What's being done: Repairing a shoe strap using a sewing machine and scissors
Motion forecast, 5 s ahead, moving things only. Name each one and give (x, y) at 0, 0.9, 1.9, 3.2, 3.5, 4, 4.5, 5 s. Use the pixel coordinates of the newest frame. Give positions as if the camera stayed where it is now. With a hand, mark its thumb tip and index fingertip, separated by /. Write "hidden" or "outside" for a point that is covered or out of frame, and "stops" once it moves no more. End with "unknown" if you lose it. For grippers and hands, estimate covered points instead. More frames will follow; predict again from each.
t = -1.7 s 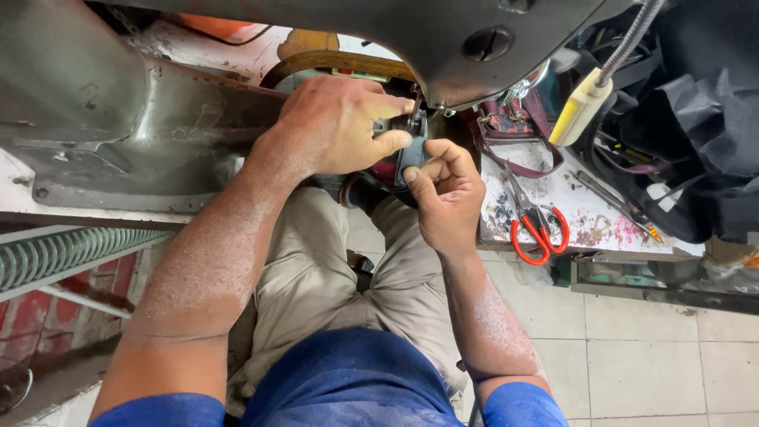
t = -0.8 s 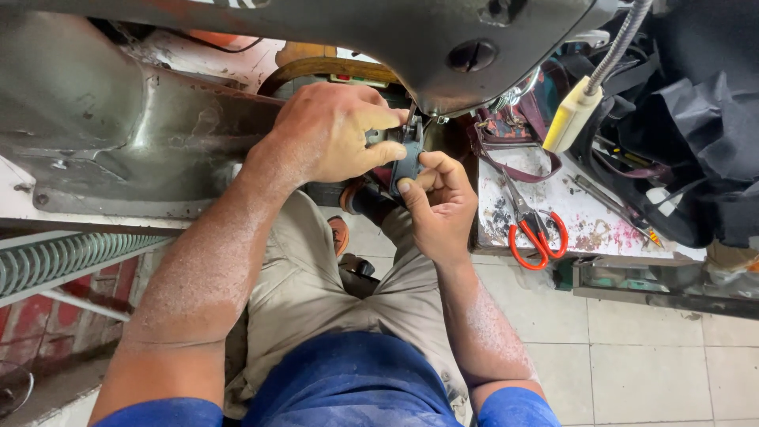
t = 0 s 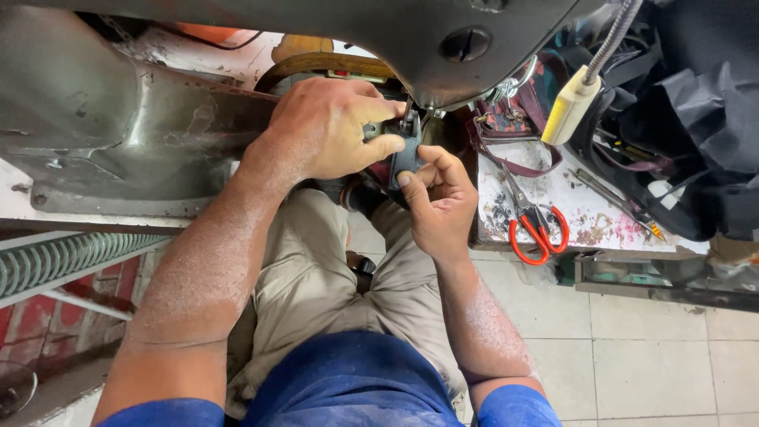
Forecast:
black shoe with strap: (396, 176) (394, 174) (409, 193) (410, 201) (410, 204) (418, 197) (422, 189) (422, 187)
left hand: (397, 139)/(404, 111) (398, 143)/(403, 104) (387, 163)/(384, 178) (393, 166)/(391, 187) (399, 169)/(394, 187) (407, 170)/(403, 185) (398, 165)/(402, 181) (401, 166)/(401, 183)
right hand: (404, 173)/(421, 150) (407, 168)/(422, 144) (429, 182)/(434, 172) (418, 179)/(429, 179) (421, 176)/(436, 182) (434, 154)/(444, 146) (436, 112)/(430, 117) (413, 98)/(384, 110)

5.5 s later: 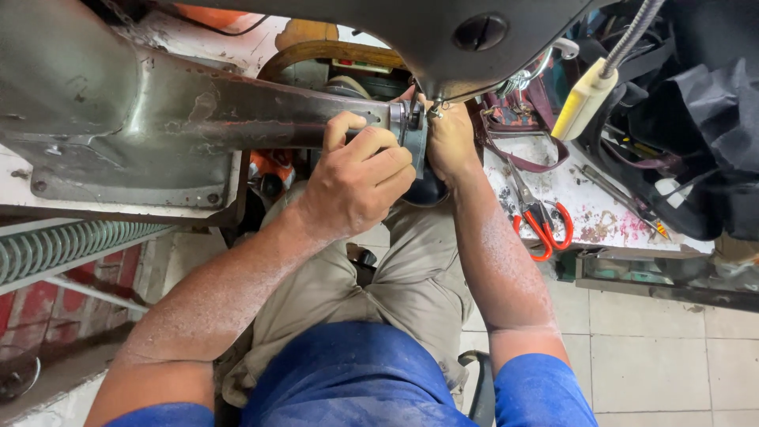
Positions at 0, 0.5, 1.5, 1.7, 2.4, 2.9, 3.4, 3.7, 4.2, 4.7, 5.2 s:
black shoe with strap: (425, 183) (423, 185) (422, 187) (421, 189) (418, 187) (415, 186) (413, 187) (414, 189) (417, 189) (414, 189) (411, 192)
left hand: (404, 160)/(406, 176) (404, 161)/(405, 176) (400, 154)/(405, 173) (401, 155)/(405, 172) (402, 142)/(405, 160) (408, 144)/(409, 158) stops
right hand: (420, 96)/(407, 113) (413, 96)/(406, 121) (397, 120)/(398, 121) (396, 120)/(399, 119) (395, 124)/(401, 125) (393, 128)/(405, 139) (395, 131)/(408, 142) (400, 133)/(408, 141) (401, 139)/(411, 143) (400, 140)/(414, 145) (400, 143)/(418, 147)

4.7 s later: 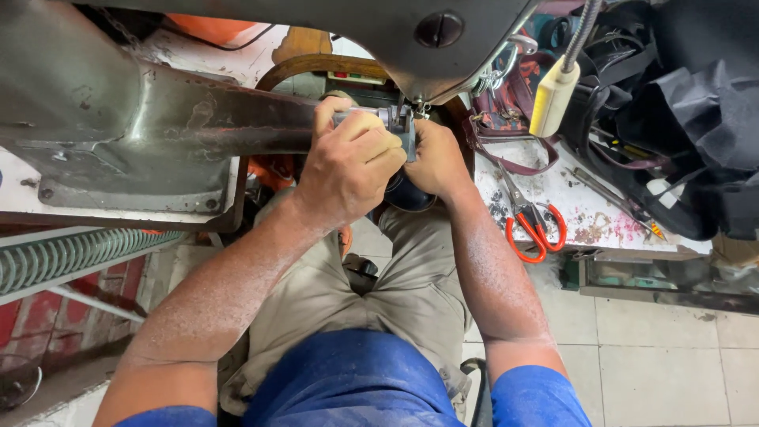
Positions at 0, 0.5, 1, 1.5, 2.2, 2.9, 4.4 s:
black shoe with strap: (406, 191) (402, 194) (402, 197) (402, 197) (402, 196) (399, 197) (394, 202)

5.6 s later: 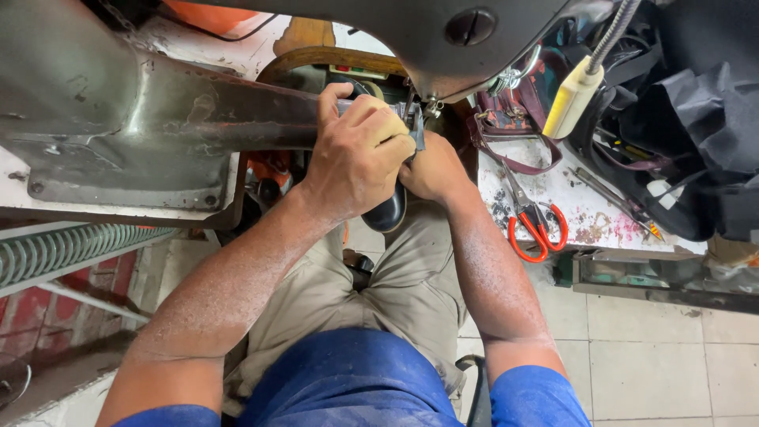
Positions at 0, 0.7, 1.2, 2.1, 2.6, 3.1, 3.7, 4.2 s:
black shoe with strap: (387, 206) (411, 186) (425, 168) (417, 174) (421, 162) stops
left hand: (404, 136)/(404, 151) (405, 152)/(406, 144) (393, 167)/(404, 144) (393, 170)/(404, 144) (389, 167)/(406, 144) (388, 164)/(407, 140) stops
right hand: (396, 158)/(408, 158) (429, 111)/(427, 119) (532, 114)/(498, 105) (457, 112)/(435, 112) (444, 93)/(403, 92) (414, 97)/(401, 88) (404, 97)/(402, 91) (402, 96)/(400, 91)

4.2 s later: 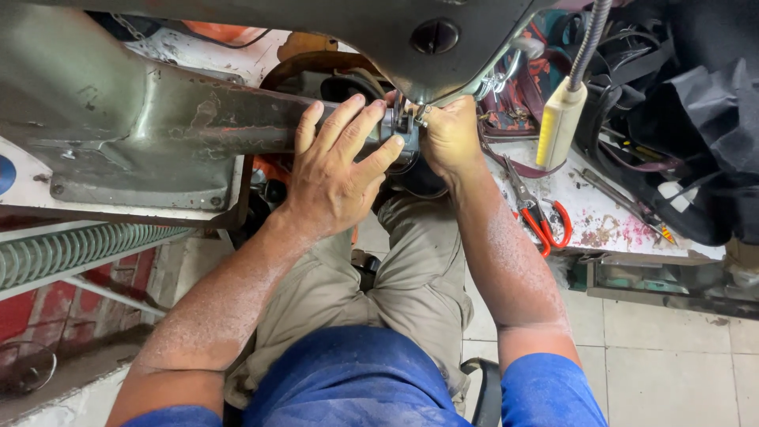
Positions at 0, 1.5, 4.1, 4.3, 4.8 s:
left hand: (379, 164)/(398, 142) (378, 172)/(400, 137) (113, 80)/(125, 77) (325, 125)/(308, 140) (391, 118)/(377, 120)
right hand: (396, 100)/(395, 94) (393, 97)/(399, 72) (404, 89)/(402, 79) (415, 87)/(416, 79) (428, 84)/(423, 91)

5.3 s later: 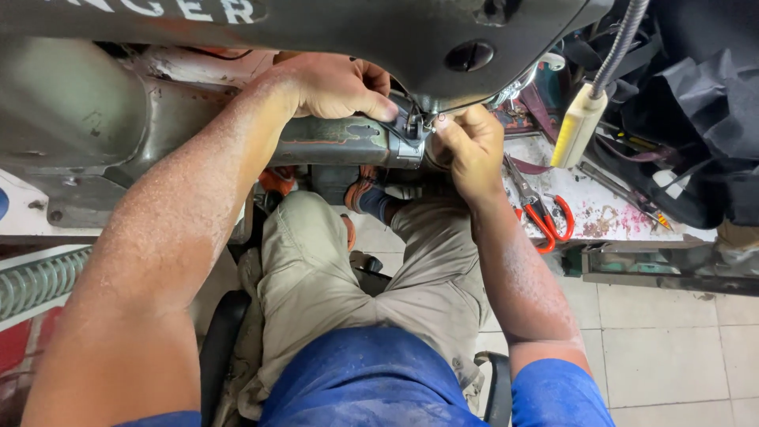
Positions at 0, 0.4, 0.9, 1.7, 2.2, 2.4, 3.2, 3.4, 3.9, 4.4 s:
black shoe with strap: (406, 123) (395, 173) (404, 122) (402, 117) stops
left hand: (395, 115)/(375, 108) (400, 107)/(380, 109) (398, 120)/(377, 119) (399, 118)/(392, 119) (399, 119)/(390, 112) stops
right hand: (438, 117)/(441, 130) (427, 128)/(433, 136) (426, 131)/(434, 145) (427, 129)/(434, 138) (425, 130)/(435, 139) (426, 131)/(437, 141) (426, 131)/(436, 143) (427, 130)/(437, 144) (424, 127)/(434, 149) (425, 124)/(437, 149)

